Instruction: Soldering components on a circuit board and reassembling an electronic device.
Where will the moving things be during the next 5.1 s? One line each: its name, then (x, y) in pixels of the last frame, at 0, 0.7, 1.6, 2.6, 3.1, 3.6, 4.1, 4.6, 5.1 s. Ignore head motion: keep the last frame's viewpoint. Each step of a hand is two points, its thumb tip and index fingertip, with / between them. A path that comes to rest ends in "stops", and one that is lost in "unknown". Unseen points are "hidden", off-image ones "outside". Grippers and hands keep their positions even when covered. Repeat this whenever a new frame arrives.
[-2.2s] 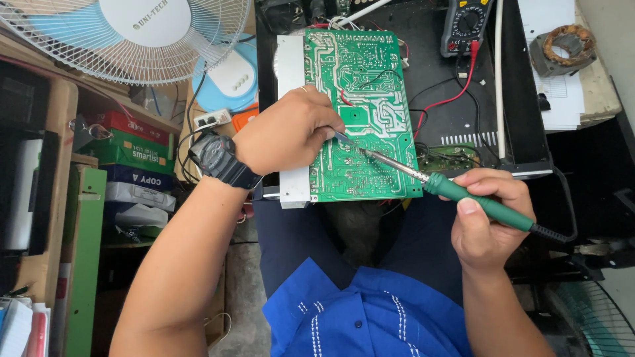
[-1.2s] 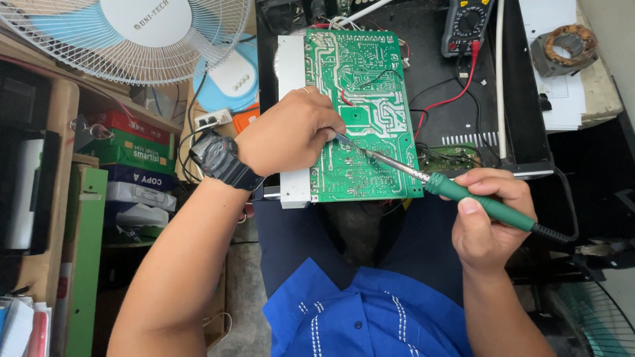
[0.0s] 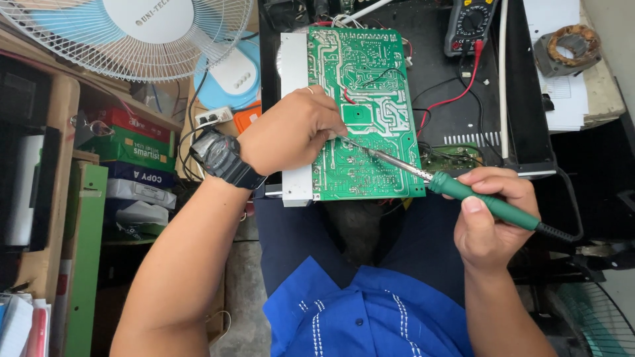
green-handled soldering iron: (459, 191) (460, 191) (467, 187) (469, 187) stops
right hand: (470, 199)/(481, 188) (469, 198)/(480, 186) (482, 195)/(492, 185) (487, 195)/(496, 184) (488, 194)/(496, 185) (488, 195)/(496, 184) (487, 193)/(496, 184) stops

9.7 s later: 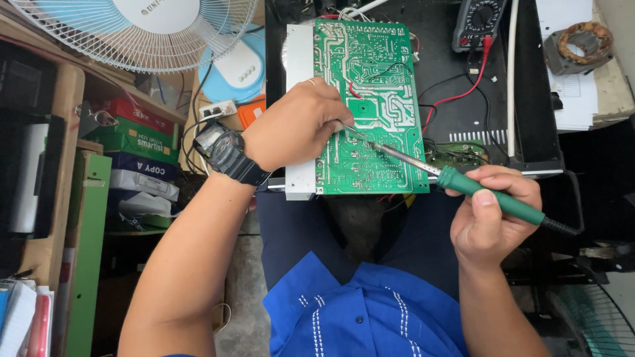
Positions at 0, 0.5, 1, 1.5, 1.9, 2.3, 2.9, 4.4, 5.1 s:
green-handled soldering iron: (465, 185) (467, 184) (468, 183) (473, 181) (479, 174) (485, 172) (479, 175) (465, 179) (465, 179)
metal tweezers: (346, 127) (345, 125) (346, 126) (345, 126) (344, 126) (344, 130) (345, 129) (337, 141) (336, 138)
left hand: (331, 120)/(351, 126) (332, 120)/(351, 125) (333, 121)/(350, 127) (331, 119)/(350, 126) (331, 121)/(349, 127) (329, 123)/(348, 130) (330, 124)/(349, 129) (336, 144)/(343, 140) (336, 142)/(343, 137)
right hand: (481, 193)/(490, 184) (483, 192)/(492, 184) (485, 190)/(493, 180) (493, 187)/(498, 180) (502, 178)/(504, 171) (498, 175)/(511, 167) (492, 179)/(506, 169) (474, 176)/(481, 177) (477, 176)/(483, 175)

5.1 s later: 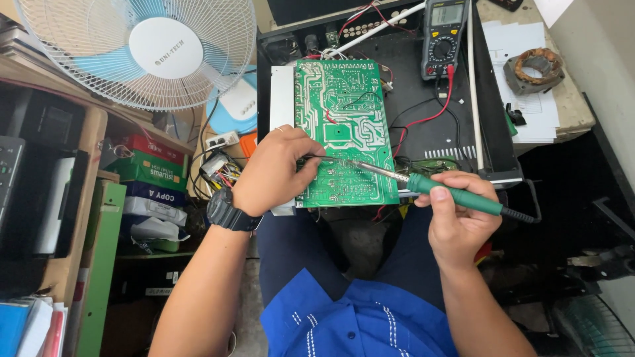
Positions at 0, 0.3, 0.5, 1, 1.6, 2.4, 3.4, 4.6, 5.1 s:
green-handled soldering iron: (430, 187) (429, 188) (429, 189) (431, 188) (429, 194) (416, 214) (421, 203) stops
right hand: (439, 184)/(446, 184) (439, 185)/(446, 185) (438, 185)/(445, 184) (442, 185)/(449, 185) (438, 192)/(446, 190) (414, 219)/(430, 214) (423, 208)/(438, 203) stops

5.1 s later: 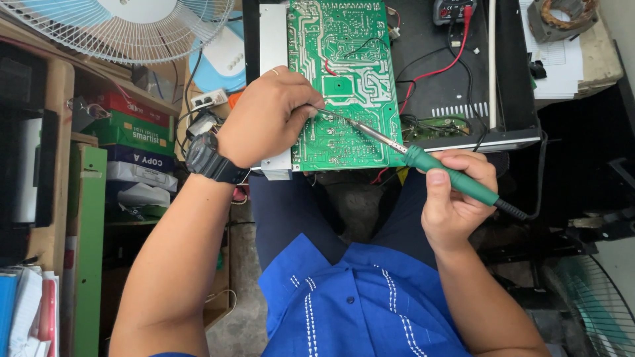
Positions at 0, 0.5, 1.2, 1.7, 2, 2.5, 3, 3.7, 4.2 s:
green-handled soldering iron: (431, 165) (431, 165) (430, 164) (430, 164) (431, 164) (431, 164) (430, 162) (448, 154) (449, 153)
right hand: (435, 169)/(447, 164) (439, 168)/(447, 163) (440, 166)/(449, 162) (438, 166)/(447, 163) (440, 166)/(448, 163) (439, 167)/(448, 162) (443, 164)/(451, 161) (462, 157)/(473, 152) (461, 155)/(470, 149)

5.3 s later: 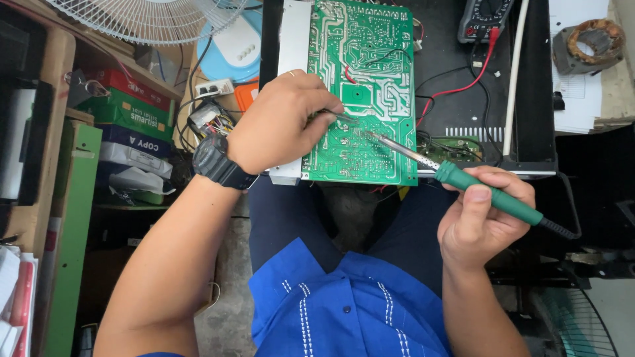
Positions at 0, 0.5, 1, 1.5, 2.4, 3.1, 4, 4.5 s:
metal tweezers: (335, 114) (331, 101) (319, 66) (344, 87) (336, 107) stops
left hand: (331, 114)/(340, 112) (343, 114)/(340, 101) (332, 95)/(328, 55) (355, 110)/(352, 101) (339, 117)/(347, 115) stops

